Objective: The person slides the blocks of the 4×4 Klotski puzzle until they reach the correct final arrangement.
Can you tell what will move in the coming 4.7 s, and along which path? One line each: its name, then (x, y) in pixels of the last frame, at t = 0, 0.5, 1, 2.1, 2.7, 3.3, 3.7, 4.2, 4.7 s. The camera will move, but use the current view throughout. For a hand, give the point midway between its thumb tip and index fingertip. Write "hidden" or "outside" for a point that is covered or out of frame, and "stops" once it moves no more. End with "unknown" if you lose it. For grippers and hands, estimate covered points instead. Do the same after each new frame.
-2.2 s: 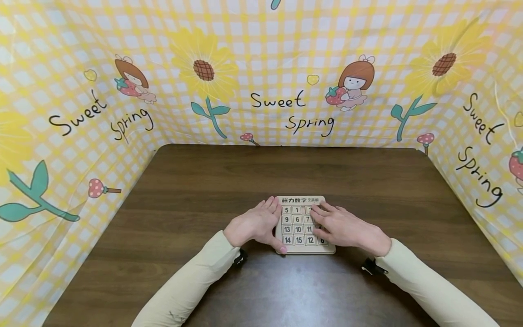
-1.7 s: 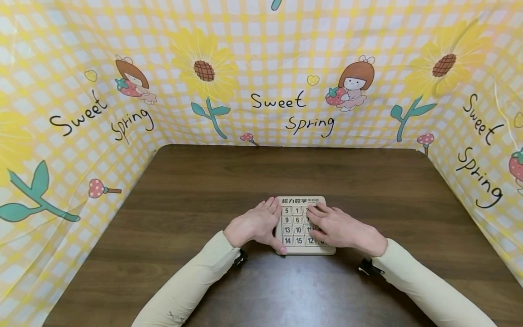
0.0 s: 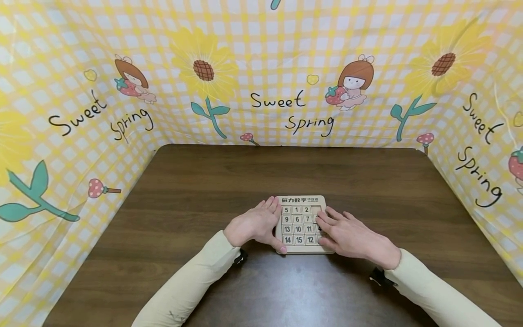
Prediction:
wooden tile numbered 4: (320, 229) (320, 229) (320, 229) (320, 229) (320, 229) (320, 229) (319, 226) (318, 222) (318, 218)
right hand: (308, 227) (301, 224) (303, 225) (307, 224) (307, 222) (312, 239) unknown

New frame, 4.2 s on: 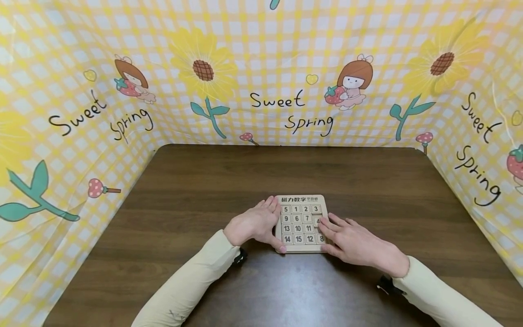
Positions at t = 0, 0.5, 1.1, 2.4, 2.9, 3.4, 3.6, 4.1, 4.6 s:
wooden tile numbered 8: (321, 239) (321, 239) (321, 239) (320, 228) stops
wooden tile numbered 12: (311, 239) (311, 239) (311, 239) (311, 239) (310, 239) (315, 239) (320, 239) (321, 239) hidden
right hand: (310, 234) (310, 230) (315, 245) (312, 241) (305, 252) (307, 251) (312, 249) (309, 248) (293, 251)

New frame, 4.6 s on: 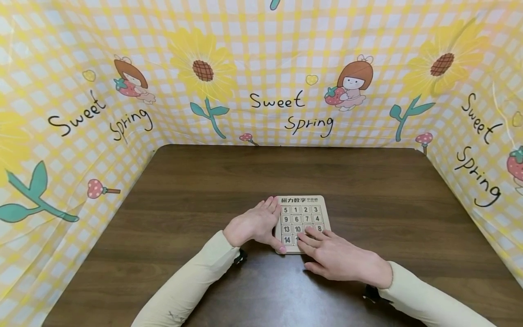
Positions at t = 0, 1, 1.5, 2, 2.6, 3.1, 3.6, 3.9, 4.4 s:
wooden tile numbered 14: (287, 240) (287, 240) (288, 240) (293, 240) (298, 240) stops
wooden tile numbered 13: (287, 229) (287, 229) (287, 229) (287, 229) (287, 229) (287, 229) (286, 235) (287, 241) (287, 240)
right hand: (292, 252) (299, 249) (283, 251) (286, 251) (291, 245) (281, 239) (282, 245) (282, 250) (283, 238)

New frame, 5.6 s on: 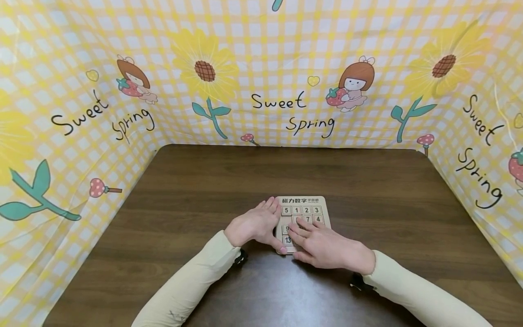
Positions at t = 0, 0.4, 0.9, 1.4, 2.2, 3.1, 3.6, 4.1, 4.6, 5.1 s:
right hand: (282, 242) (283, 235) (279, 222) (279, 225) (286, 221) (278, 221) (278, 221) (282, 221) (302, 220) (297, 220)

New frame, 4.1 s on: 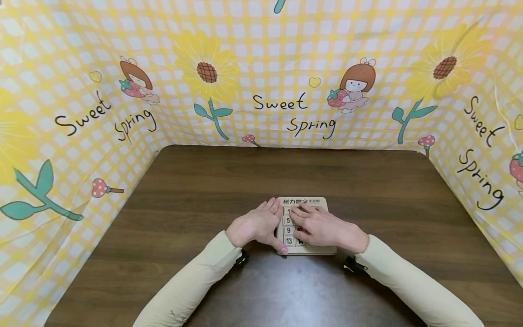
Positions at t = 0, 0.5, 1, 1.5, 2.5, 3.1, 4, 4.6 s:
wooden tile numbered 3: hidden hidden hidden hidden (318, 211) (313, 211) (307, 211) (308, 211)
right hand: (283, 222) (304, 221) (298, 221) (292, 221) (308, 219) (306, 221) (300, 220) (313, 231)

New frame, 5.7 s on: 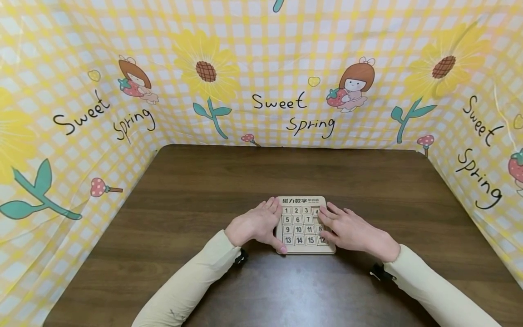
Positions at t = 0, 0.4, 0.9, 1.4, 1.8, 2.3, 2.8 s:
wooden tile numbered 8: (320, 230) (320, 230) (320, 230) (320, 230) (319, 223) stops
right hand: (310, 222) (309, 221) (313, 238) (313, 239) (312, 234) (312, 235) unknown

